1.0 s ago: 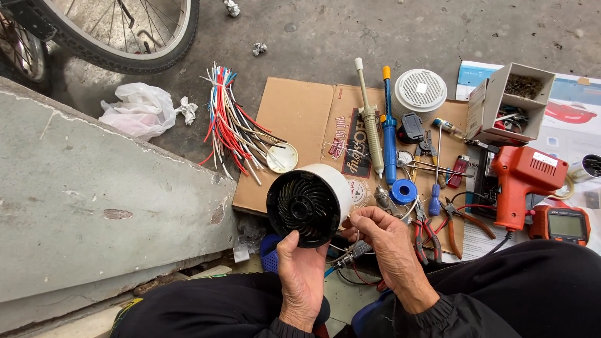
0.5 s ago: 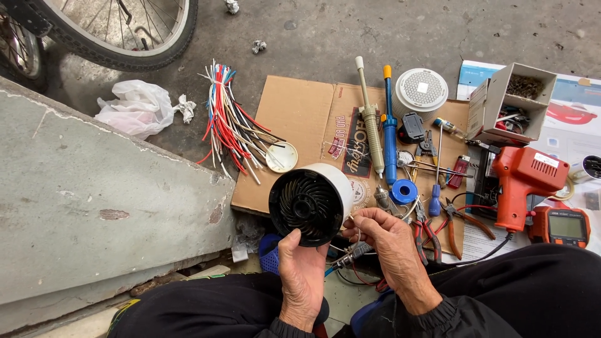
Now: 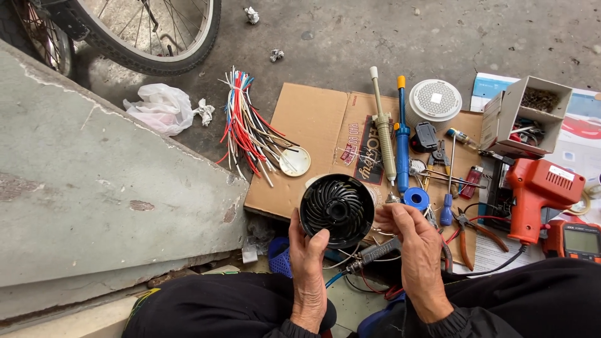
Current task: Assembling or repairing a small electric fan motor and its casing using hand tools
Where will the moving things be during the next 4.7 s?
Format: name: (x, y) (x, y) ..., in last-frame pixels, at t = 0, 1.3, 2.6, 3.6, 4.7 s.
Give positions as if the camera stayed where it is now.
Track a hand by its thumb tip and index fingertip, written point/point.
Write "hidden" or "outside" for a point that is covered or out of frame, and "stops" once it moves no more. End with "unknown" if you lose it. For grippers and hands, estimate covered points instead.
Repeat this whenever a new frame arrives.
white cylindrical fan housing with black impeller: (337, 210) (352, 216) (381, 208) (370, 194) (369, 228)
thin white cable: (380, 231) (286, 207) (323, 185) (288, 204) (288, 204)
round brown circuit board: hidden (290, 200) (384, 206) hidden (333, 261)
left hand: (323, 233)/(300, 207) (372, 246)/(320, 213) (297, 202)/(319, 197) (413, 230)/(440, 200) (360, 281)/(315, 235)
right hand: (399, 208)/(382, 208) (383, 214)/(368, 200) (434, 198)/(390, 186) (423, 203)/(388, 193) (420, 204)/(380, 193)

